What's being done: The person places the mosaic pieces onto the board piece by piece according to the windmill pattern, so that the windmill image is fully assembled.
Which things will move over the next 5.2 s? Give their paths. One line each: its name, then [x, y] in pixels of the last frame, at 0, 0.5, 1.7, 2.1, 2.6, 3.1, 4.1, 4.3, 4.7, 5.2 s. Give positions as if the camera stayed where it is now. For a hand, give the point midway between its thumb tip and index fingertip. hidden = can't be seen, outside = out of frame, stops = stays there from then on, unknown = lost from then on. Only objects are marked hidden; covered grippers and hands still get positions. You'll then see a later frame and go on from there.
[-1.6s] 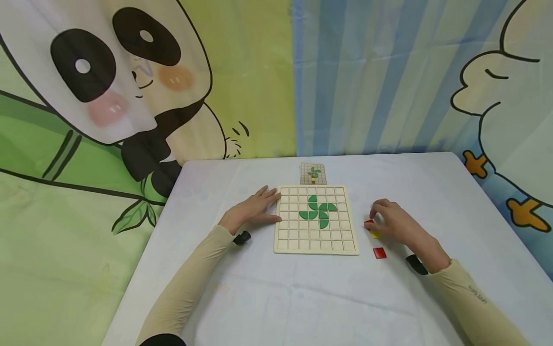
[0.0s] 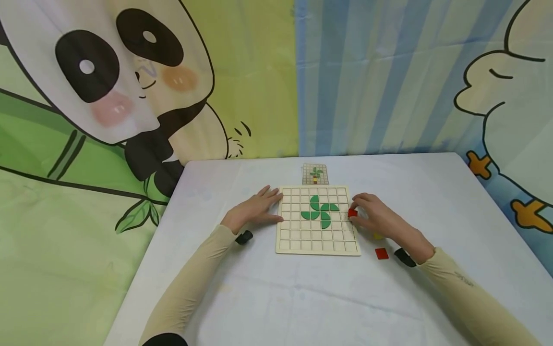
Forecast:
red square mosaic tile: [353, 212] [324, 220] [315, 224] stops
yellow square mosaic tile: [378, 235] [378, 235] [378, 235] [378, 235] [378, 235] [378, 232] [321, 225] [319, 229] [316, 233] [317, 234]
right hand: [350, 217] [320, 224] [316, 229] [343, 222] [371, 238] [375, 238] [316, 230] [314, 232] [311, 236] [310, 239]

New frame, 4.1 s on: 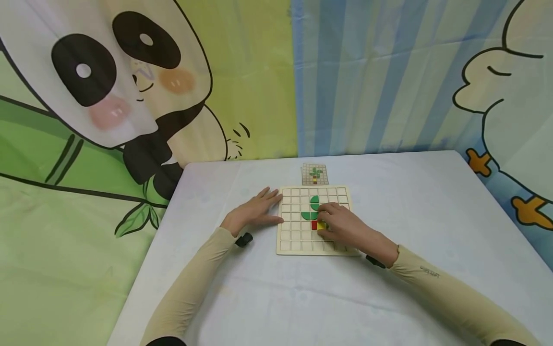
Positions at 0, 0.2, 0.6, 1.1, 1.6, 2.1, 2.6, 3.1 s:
right hand: [316, 230] [315, 233] [311, 237] [310, 239] [314, 240] [346, 237] [378, 256] unknown

